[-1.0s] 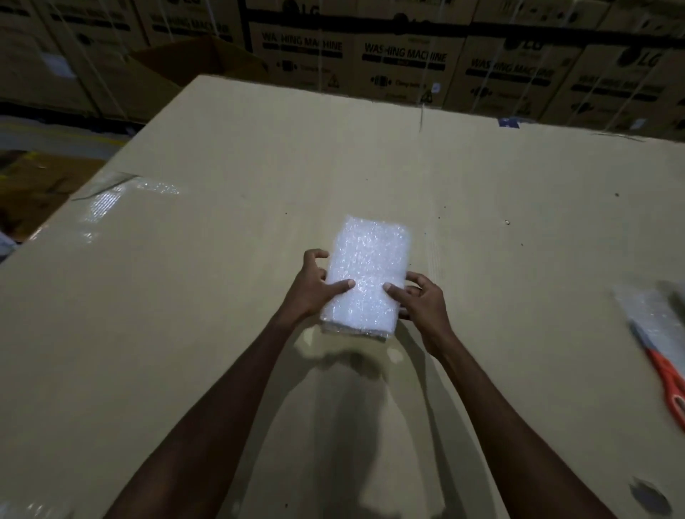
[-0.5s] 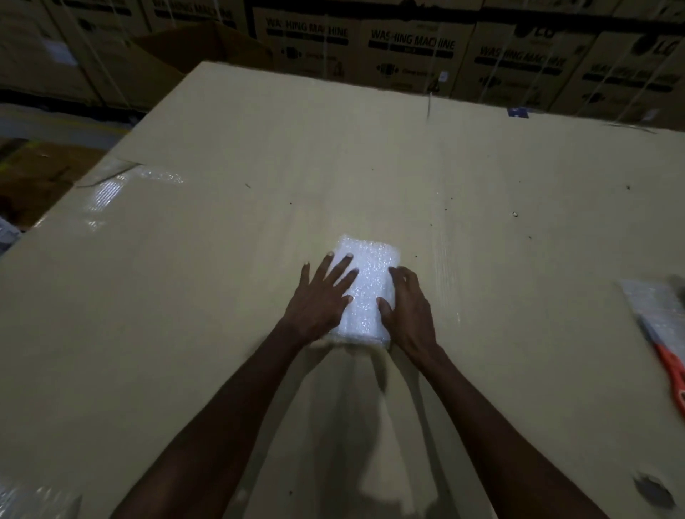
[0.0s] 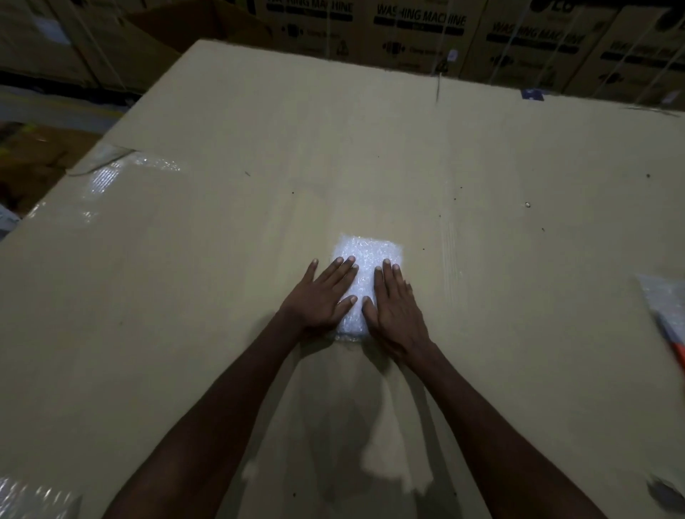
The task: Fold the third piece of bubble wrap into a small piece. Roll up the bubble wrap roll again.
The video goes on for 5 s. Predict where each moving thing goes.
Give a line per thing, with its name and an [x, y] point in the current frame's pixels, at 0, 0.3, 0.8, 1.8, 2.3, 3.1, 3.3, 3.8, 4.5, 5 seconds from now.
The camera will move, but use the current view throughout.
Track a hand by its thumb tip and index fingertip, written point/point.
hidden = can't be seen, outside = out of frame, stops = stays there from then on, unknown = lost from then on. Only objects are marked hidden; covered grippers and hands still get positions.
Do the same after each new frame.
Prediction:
orange-handled scissors: [678, 349] [678, 349] [678, 349] [678, 349] [675, 361] [587, 337] [589, 337] [606, 351] stops
bubble wrap roll: [668, 300] [668, 300] [668, 300] [668, 300] outside outside outside outside outside [626, 274]
left hand: [350, 300]/[349, 277] [345, 298]/[346, 270] [384, 273]/[379, 242] outside outside [638, 401]/[634, 374] [646, 387]/[646, 367] outside [668, 376]/outside [593, 301]/[616, 247]
right hand: [367, 298]/[381, 268] [367, 299]/[380, 270] [407, 281]/[423, 246] outside outside outside outside outside outside [673, 318]/[675, 260]

